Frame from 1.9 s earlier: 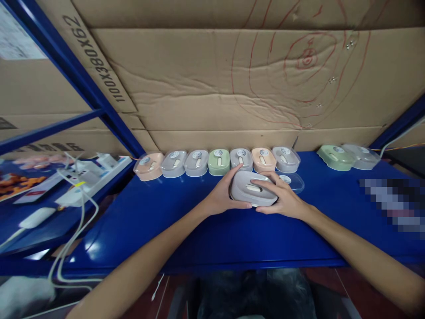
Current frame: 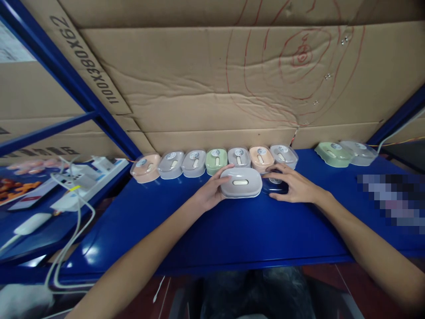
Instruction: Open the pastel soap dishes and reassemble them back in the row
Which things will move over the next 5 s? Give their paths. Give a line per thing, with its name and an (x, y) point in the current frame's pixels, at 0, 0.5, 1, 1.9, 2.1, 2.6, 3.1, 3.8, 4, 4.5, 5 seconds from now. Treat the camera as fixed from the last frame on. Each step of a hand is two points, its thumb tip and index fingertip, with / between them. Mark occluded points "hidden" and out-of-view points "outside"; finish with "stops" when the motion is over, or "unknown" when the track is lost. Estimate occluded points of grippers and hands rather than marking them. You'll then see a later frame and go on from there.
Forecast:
gray soap dish: (241, 183) (241, 183) (246, 193) (251, 196) (250, 196) (251, 191) (246, 193) (323, 170) (321, 169) (306, 157) (306, 155)
clear lid with round sticker: (275, 183) (279, 176) (255, 188) (252, 192) (252, 193) (250, 186) (246, 187) (325, 164) (322, 164) (307, 153) (308, 152)
left hand: (234, 177)/(234, 164) (231, 172)/(234, 166) (234, 170)/(246, 175) (245, 180)/(251, 177) (248, 184)/(251, 178) (243, 185)/(245, 171) (237, 178)/(242, 176) (227, 163)/(244, 174) (228, 165)/(243, 176) (230, 167)/(243, 177) (232, 168)/(244, 178)
right hand: (270, 194)/(262, 179) (275, 183)/(267, 168) (257, 200)/(252, 175) (252, 208)/(242, 185) (251, 209)/(242, 186) (259, 183)/(255, 170) (254, 215)/(248, 177) (317, 180)/(335, 159) (313, 175)/(330, 159) (301, 163)/(315, 153) (303, 159)/(318, 151)

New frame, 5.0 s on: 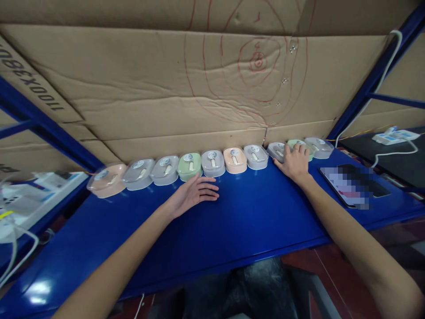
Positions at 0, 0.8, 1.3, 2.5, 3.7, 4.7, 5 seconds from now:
right hand: (274, 157)/(287, 149) (274, 157)/(287, 149) (274, 156)/(288, 146) (257, 168)/(260, 156) (253, 170)/(257, 156) (252, 169)/(258, 156) (252, 170)/(258, 152)

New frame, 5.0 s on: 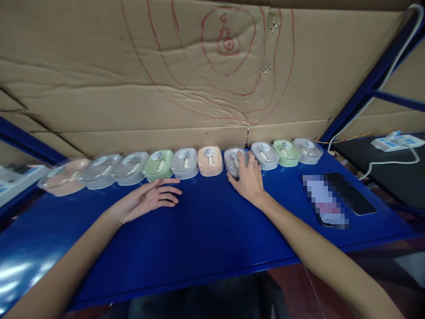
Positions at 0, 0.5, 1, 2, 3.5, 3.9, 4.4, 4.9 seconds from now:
gray soap dish with slot: (236, 163) (236, 162) (237, 163) (221, 173) (189, 201) (182, 202) (187, 202) (186, 204)
clear lid with round sticker: (236, 158) (236, 158) (237, 159) (215, 168) (209, 179) (213, 186) (217, 188) (214, 188)
left hand: (164, 180)/(180, 182) (165, 180)/(180, 182) (166, 181)/(181, 183) (168, 184)/(178, 182) (174, 224)/(180, 182) (165, 224)/(176, 189) (173, 223)/(178, 188) (174, 224)/(179, 186)
right hand: (230, 173)/(238, 154) (231, 173)/(237, 154) (231, 173)/(238, 155) (221, 193)/(213, 163) (211, 189)/(208, 171) (218, 194)/(211, 177) (224, 200)/(213, 177) (221, 201)/(213, 178)

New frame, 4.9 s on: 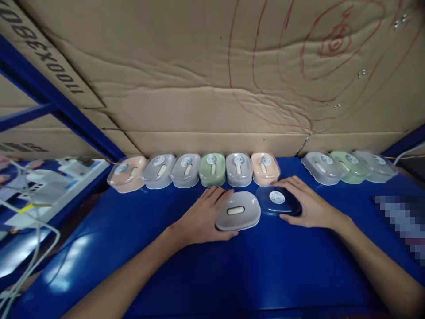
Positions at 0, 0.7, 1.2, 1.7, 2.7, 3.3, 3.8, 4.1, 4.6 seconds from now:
gray soap dish with slot: (237, 212) (237, 209) (237, 210) (241, 212) (245, 213) (243, 210) (253, 207) (244, 248) (243, 244)
clear lid with round sticker: (279, 201) (279, 202) (284, 207) (288, 206) (302, 235) stops
cream soap dish base: hidden hidden hidden hidden hidden hidden (225, 211) (235, 200) (235, 201)
left hand: (235, 235)/(236, 194) (236, 234)/(235, 191) (236, 230)/(236, 190) (239, 234)/(240, 193) (245, 235)/(246, 191) (242, 235)/(239, 182) (240, 231)/(238, 190) (235, 217)/(233, 186) (232, 219)/(232, 187)
right hand: (281, 215)/(271, 188) (280, 214)/(270, 187) (281, 214)/(271, 187) (287, 212)/(272, 187) (255, 234)/(245, 199) (247, 229)/(237, 205) (256, 227)/(249, 202) (251, 272)/(237, 236) (249, 271)/(235, 230)

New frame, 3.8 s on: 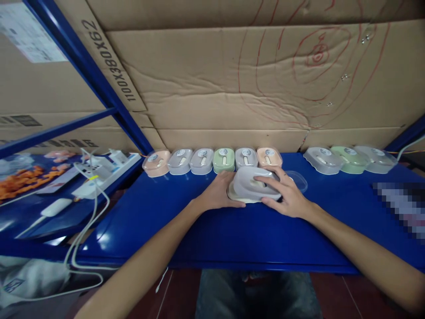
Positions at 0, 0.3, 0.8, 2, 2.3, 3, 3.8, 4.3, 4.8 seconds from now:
gray soap dish with slot: (257, 184) (250, 216) (248, 216) (250, 214) (254, 186) (251, 188) (250, 190) (250, 190) (254, 191)
clear lid with round sticker: (294, 182) (294, 182) (294, 182) (294, 182) (294, 182) (294, 182) (294, 182) (286, 182) (282, 170)
cream soap dish base: (234, 191) (243, 184) (242, 184) (242, 184) (232, 189) hidden hidden hidden hidden
left hand: (246, 208)/(245, 175) (242, 198)/(240, 173) (239, 199)/(239, 174) (237, 200)/(238, 167) (242, 207)/(239, 165) (246, 208)/(244, 168) (245, 207)/(246, 177) (244, 207)/(245, 175) (248, 208)/(246, 176)
right hand: (260, 201)/(254, 180) (255, 236)/(244, 205) (254, 238)/(242, 205) (257, 232)/(246, 198) (257, 204)/(256, 180) (256, 201)/(252, 189) (259, 199)/(255, 178) (285, 194)/(280, 176) (276, 182)/(276, 163)

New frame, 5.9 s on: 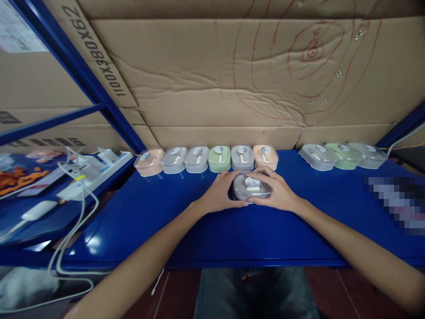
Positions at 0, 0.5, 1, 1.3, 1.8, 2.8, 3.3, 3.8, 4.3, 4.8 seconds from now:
gray soap dish with slot: (252, 189) (253, 189) (268, 198) (300, 192) (296, 160) (295, 157) (299, 158) stops
clear lid with round sticker: (252, 184) (253, 185) (269, 194) (302, 187) (297, 156) (295, 152) (300, 153) stops
peach soap dish with clear lid: (266, 157) (266, 157) (266, 157) (266, 157) (266, 157) (266, 157) (266, 157) (271, 167) (262, 190) (245, 190)
left hand: (249, 206)/(246, 172) (249, 206)/(246, 172) (247, 203)/(245, 171) (244, 192)/(245, 171) (242, 185)/(245, 176) (240, 182)/(245, 176) (241, 182)/(244, 175) (237, 183)/(239, 171) (247, 205)/(245, 168) (248, 210)/(249, 181)
right hand: (249, 200)/(245, 175) (253, 202)/(246, 176) (270, 212)/(264, 187) (300, 202)/(302, 182) (291, 165)/(303, 157) (286, 160)/(298, 145) (267, 177)/(264, 156) (270, 178)/(274, 163) (264, 205)/(263, 184) (246, 208)/(240, 179)

